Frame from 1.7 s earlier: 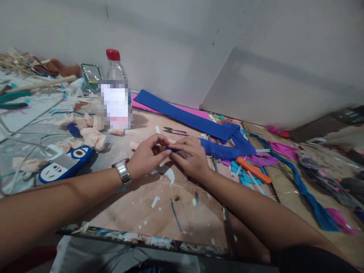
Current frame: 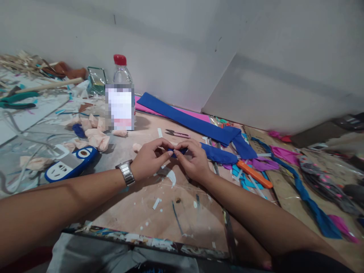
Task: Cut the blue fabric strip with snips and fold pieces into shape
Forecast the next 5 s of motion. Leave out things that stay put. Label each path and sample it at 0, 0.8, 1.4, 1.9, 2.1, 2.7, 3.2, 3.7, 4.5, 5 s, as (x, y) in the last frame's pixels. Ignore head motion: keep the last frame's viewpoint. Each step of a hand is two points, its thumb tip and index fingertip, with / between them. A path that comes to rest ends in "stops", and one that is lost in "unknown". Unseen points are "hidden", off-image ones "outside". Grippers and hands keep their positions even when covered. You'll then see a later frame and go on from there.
short blue fabric strip: (209, 152) (208, 151) (206, 150) (209, 153) (209, 152) (209, 153) (208, 154) (210, 157) (211, 162) (210, 162)
left hand: (174, 152)/(174, 149) (171, 150)/(172, 145) (172, 151)/(175, 142) (176, 150)/(170, 151) (177, 149)/(169, 152) (171, 143)/(169, 149) (173, 151)/(172, 147) (171, 147)/(171, 146) (174, 149)/(172, 146) (175, 150)/(175, 148)
right hand: (175, 150)/(176, 150) (175, 151)/(175, 150) (172, 154)/(167, 147) (176, 148)/(178, 144) (177, 148)/(178, 145) (177, 148)/(178, 144) (170, 154)/(170, 150) (171, 152)/(173, 149) (174, 151)/(176, 151) (175, 150)/(178, 150)

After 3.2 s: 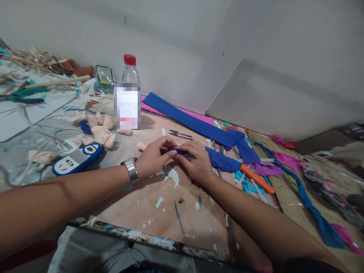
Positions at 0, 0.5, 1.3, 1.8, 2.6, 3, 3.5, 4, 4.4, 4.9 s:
short blue fabric strip: (213, 156) (214, 159) (215, 164) (215, 164) (192, 155) stops
right hand: (174, 155)/(174, 150) (176, 153)/(178, 150) (179, 151)/(181, 152) (180, 151)/(182, 151) (180, 150)/(180, 150) (182, 150)/(178, 148) (180, 151)/(178, 150) stops

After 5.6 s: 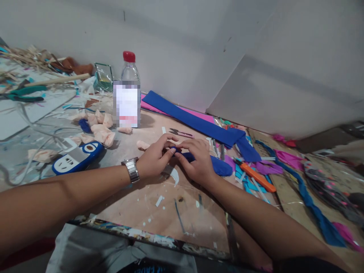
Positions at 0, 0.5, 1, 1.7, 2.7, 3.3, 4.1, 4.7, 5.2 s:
left hand: (175, 150)/(179, 142) (174, 149)/(179, 138) (175, 148)/(173, 135) (174, 147)/(175, 143) (172, 148)/(174, 144) (171, 150)/(174, 146) (169, 150)/(169, 147) (170, 149)/(168, 146) (169, 151)/(166, 148)
right hand: (176, 153)/(175, 148) (177, 153)/(176, 148) (181, 151)/(183, 146) (181, 151)/(182, 146) (176, 155)/(176, 151) stops

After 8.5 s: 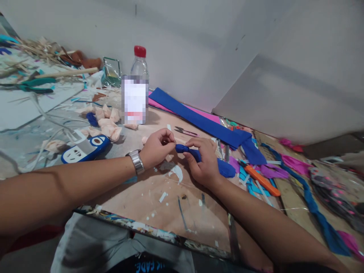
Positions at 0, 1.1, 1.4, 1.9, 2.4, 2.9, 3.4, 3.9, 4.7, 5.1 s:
left hand: (175, 144)/(172, 141) (175, 144)/(173, 142) (174, 146)/(173, 142) (178, 144)/(176, 141) (176, 146)/(175, 141) (177, 146)/(175, 142) (178, 148)/(176, 142) stops

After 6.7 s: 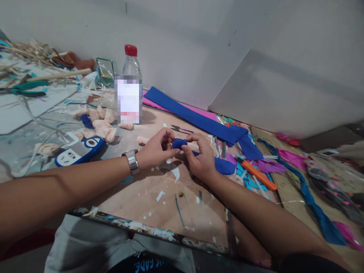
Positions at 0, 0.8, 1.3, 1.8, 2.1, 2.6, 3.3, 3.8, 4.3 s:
left hand: (177, 151)/(173, 140) (179, 147)/(175, 141) (177, 147)/(175, 142) (177, 144)/(176, 141) (180, 147)/(179, 144) (180, 145)/(182, 141) (180, 144)/(184, 141) (180, 143)/(179, 140) (182, 145)/(178, 142)
right hand: (183, 145)/(185, 142) (179, 147)/(178, 143) (179, 149)/(178, 143) (180, 148)/(179, 146) (181, 149)/(180, 150) (180, 147)/(182, 147) (180, 146)/(182, 145) (179, 147)/(183, 146) (180, 149)/(178, 140)

